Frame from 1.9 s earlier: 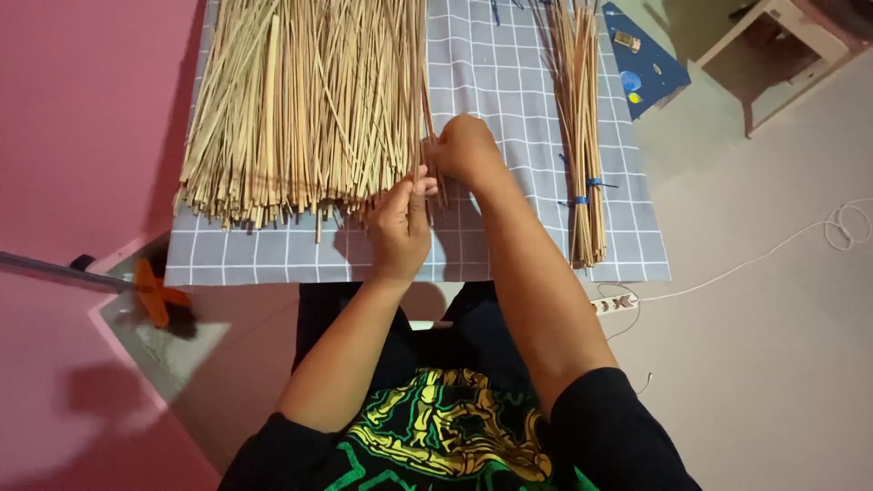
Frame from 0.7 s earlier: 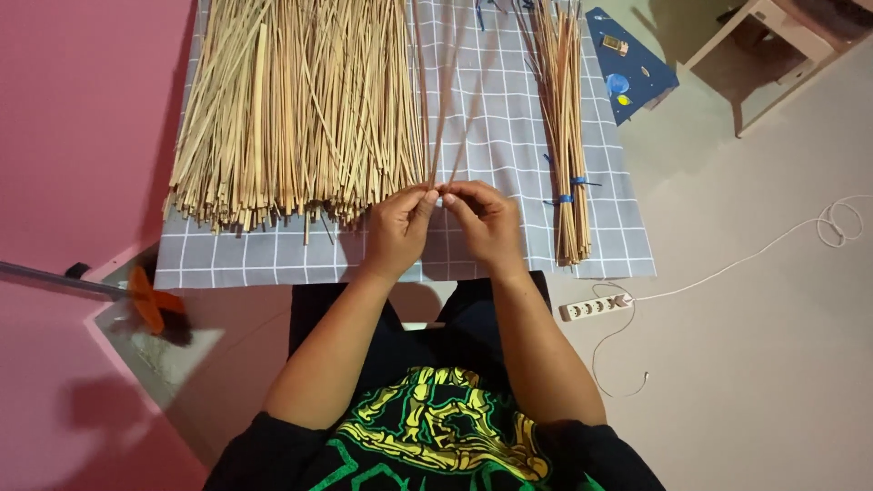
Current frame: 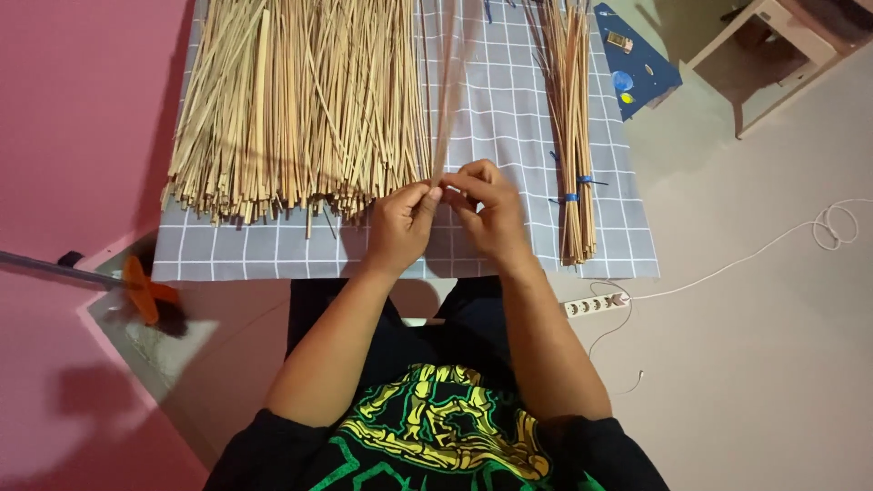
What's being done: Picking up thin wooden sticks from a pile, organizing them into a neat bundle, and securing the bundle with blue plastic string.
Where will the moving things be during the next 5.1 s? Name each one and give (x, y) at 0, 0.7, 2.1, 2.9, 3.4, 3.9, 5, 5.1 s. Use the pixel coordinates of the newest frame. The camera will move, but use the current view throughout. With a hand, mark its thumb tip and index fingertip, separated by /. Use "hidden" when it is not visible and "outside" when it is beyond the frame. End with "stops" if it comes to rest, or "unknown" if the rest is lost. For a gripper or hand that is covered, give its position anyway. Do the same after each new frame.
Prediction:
bunch of thin wooden sticks: (447, 89) (427, 81) (450, 94) (349, 96) (389, 86) (412, 85) (398, 95) (397, 98)
thin wooden stick: hidden hidden hidden hidden (417, 100) (468, 108) hidden hidden
left hand: (436, 190)/(440, 205) (415, 177)/(430, 180) (434, 189)/(443, 200) (381, 184)/(396, 196) (385, 189)/(398, 198) (398, 185)/(410, 201) (405, 188)/(412, 210) (404, 188)/(414, 208)
right hand: (446, 191)/(441, 178) (443, 127)/(448, 129) (443, 197)/(443, 192) (438, 158)/(450, 164) (435, 153)/(441, 162) (445, 176)/(448, 171) (435, 175)/(449, 183) (441, 174)/(454, 183)

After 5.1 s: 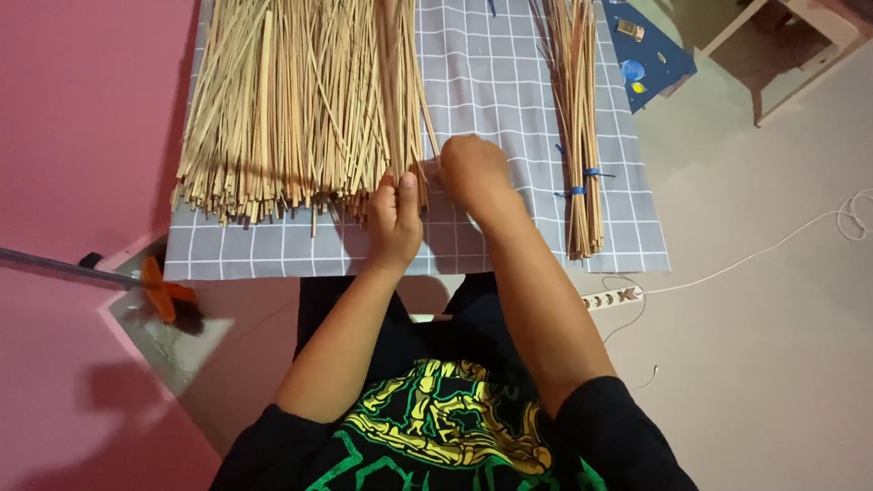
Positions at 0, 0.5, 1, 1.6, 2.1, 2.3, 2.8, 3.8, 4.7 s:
bunch of thin wooden sticks: (397, 89) (408, 78) (404, 80) (441, 94) (378, 80) (405, 78) (428, 65) (430, 68) (321, 81)
thin wooden stick: (430, 120) (420, 110) (467, 82) (436, 101) (463, 132) (467, 94) (451, 104) hidden hidden
left hand: (407, 179)/(418, 199) (412, 176)/(421, 200) (411, 181)/(420, 199) (438, 189)/(436, 202) (415, 178)/(429, 193) (419, 179)/(427, 180) (427, 181)/(438, 191) (431, 185)/(439, 189) (395, 180)/(416, 197)
right hand: (445, 165)/(459, 173) (426, 158)/(432, 160) (463, 173)/(462, 174) (431, 212)/(430, 208) (443, 199)/(442, 199) (439, 203)/(439, 201) (433, 204)/(430, 197) (430, 219)/(417, 196) (419, 224)/(415, 216)

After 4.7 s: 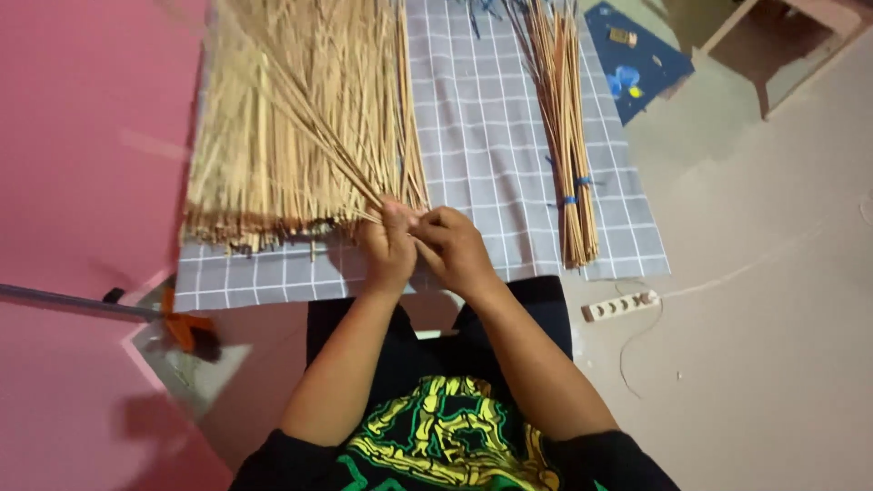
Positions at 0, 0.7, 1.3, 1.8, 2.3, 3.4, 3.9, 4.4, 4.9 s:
bunch of thin wooden sticks: (311, 116) (316, 111) (324, 104) (369, 89) (377, 103) (310, 129) (392, 115) (394, 115) (348, 136)
thin wooden stick: hidden hidden hidden (387, 129) (387, 129) (387, 129) (397, 99) (396, 108) (317, 138)
left hand: (387, 205)/(410, 218) (380, 206)/(397, 229) (385, 206)/(398, 235) (396, 201)/(407, 222) (391, 199)/(401, 227) (376, 203)/(392, 198) (409, 205)/(411, 246) (422, 220)/(411, 237) (390, 208)/(407, 229)
right hand: (416, 243)/(411, 236) (394, 214)/(412, 204) (407, 184)/(409, 166) (471, 190)/(466, 182) (539, 255)/(535, 233) (427, 171)/(439, 173) (442, 159)/(451, 164) (418, 229)/(418, 226) (397, 231)/(403, 221)

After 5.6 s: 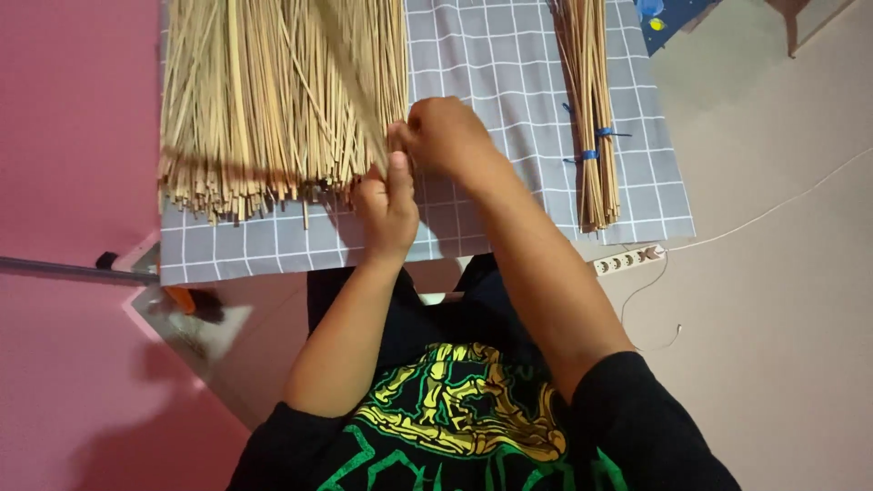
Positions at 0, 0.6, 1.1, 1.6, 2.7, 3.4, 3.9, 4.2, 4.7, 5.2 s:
bunch of thin wooden sticks: (355, 82) (389, 67) (345, 69) (443, 57) (293, 55) (395, 57) (351, 68) (461, 68) (593, 92) (304, 82)
thin wooden stick: hidden hidden (562, 79) (550, 175) hidden hidden hidden hidden hidden hidden
thin wooden stick: hidden hidden hidden hidden hidden (512, 77) (614, 121) (540, 136) hidden hidden
left hand: (400, 155)/(412, 194) (407, 156)/(412, 198) (403, 156)/(408, 154) (451, 194)/(410, 208) (393, 157)/(406, 142) (418, 154)/(415, 202) (433, 168)/(425, 174) (466, 203)/(444, 190) (446, 175)/(436, 204) (386, 161)/(401, 208)
right hand: (398, 129)/(417, 139) (466, 98)/(464, 101) (711, 150)/(690, 162) (687, 170)/(673, 177) (405, 108)/(418, 111) (536, 99)/(507, 75) (624, 114)/(608, 98) (568, 117)/(557, 98) (496, 103)/(488, 91) (385, 118)/(388, 96)

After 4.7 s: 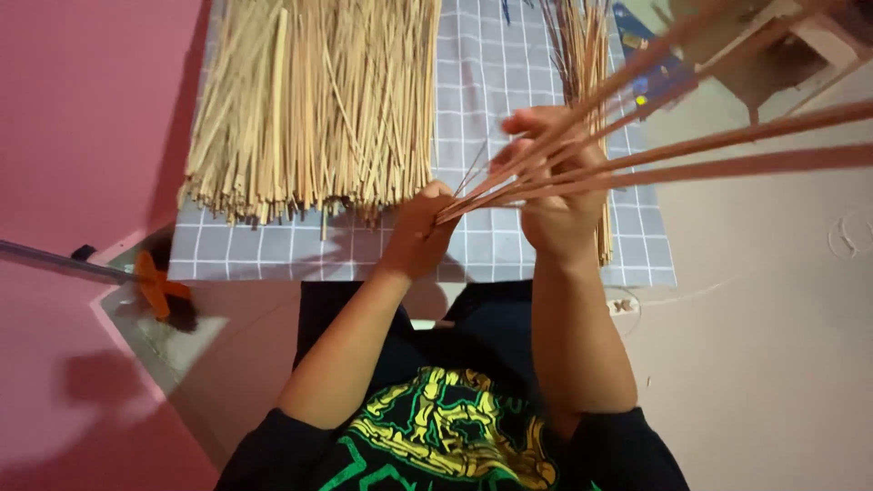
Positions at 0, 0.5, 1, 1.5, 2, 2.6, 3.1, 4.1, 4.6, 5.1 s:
bunch of thin wooden sticks: (600, 143) (355, 106) (384, 115) (428, 119) (511, 129) (401, 122) (336, 106) (255, 176) (254, 167) (242, 116)
thin wooden stick: hidden hidden (527, 116) (535, 188) hidden hidden hidden hidden hidden hidden
few thin wooden sticks: hidden hidden hidden hidden hidden hidden hidden (437, 113) (454, 140) (461, 86)
left hand: (466, 201)/(452, 226) (415, 182)/(422, 226) (423, 183)/(429, 218) (445, 194)/(452, 187) (457, 202)/(442, 223) (440, 179)/(429, 221) (422, 185)/(426, 215) (416, 175)/(415, 207) (412, 179)/(409, 214) (413, 184)/(417, 216)
right hand: (529, 138)/(522, 128) (410, 148)/(414, 130) (538, 136)/(533, 116) (663, 184)/(639, 175) (571, 95)/(651, 23) (454, 158)/(447, 142) (424, 126)/(419, 120) (441, 66)/(432, 52) (462, 85)/(460, 83) outside

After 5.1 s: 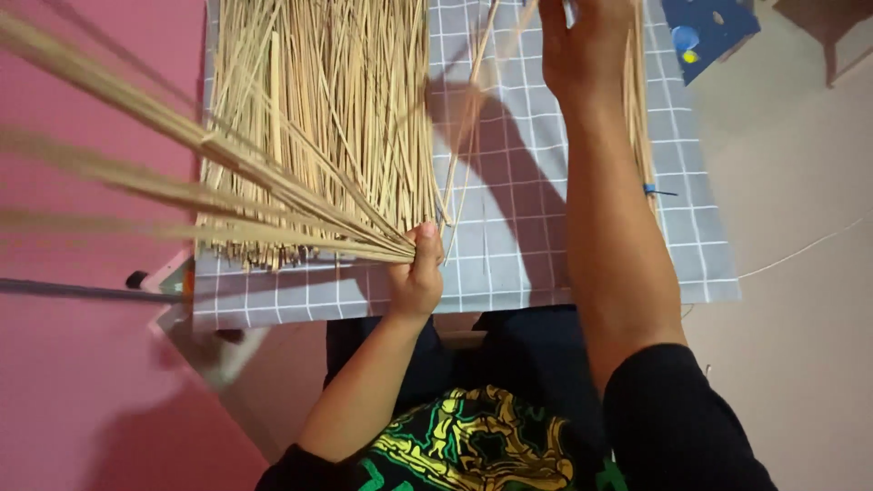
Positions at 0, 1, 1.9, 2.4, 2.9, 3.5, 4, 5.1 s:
bunch of thin wooden sticks: (232, 184) (475, 95) (376, 145) (363, 137) (330, 111) (259, 123) (311, 123) (374, 126)
few thin wooden sticks: (472, 102) hidden (470, 116) (470, 116) (480, 114) (523, 100) (642, 42) (509, 153)
left hand: (424, 230)/(431, 262) (471, 220)/(460, 252) (435, 225)/(447, 254) (427, 226)/(434, 254) (420, 224)/(431, 248) (411, 227)/(425, 244) (425, 227)/(427, 251) (476, 242)/(462, 243)
right hand: outside (454, 220)/(452, 193) (490, 215)/(470, 200) (493, 114)/(452, 82) (496, 109)/(486, 93) (558, 83)/(530, 75) outside (473, 242)/(470, 239)

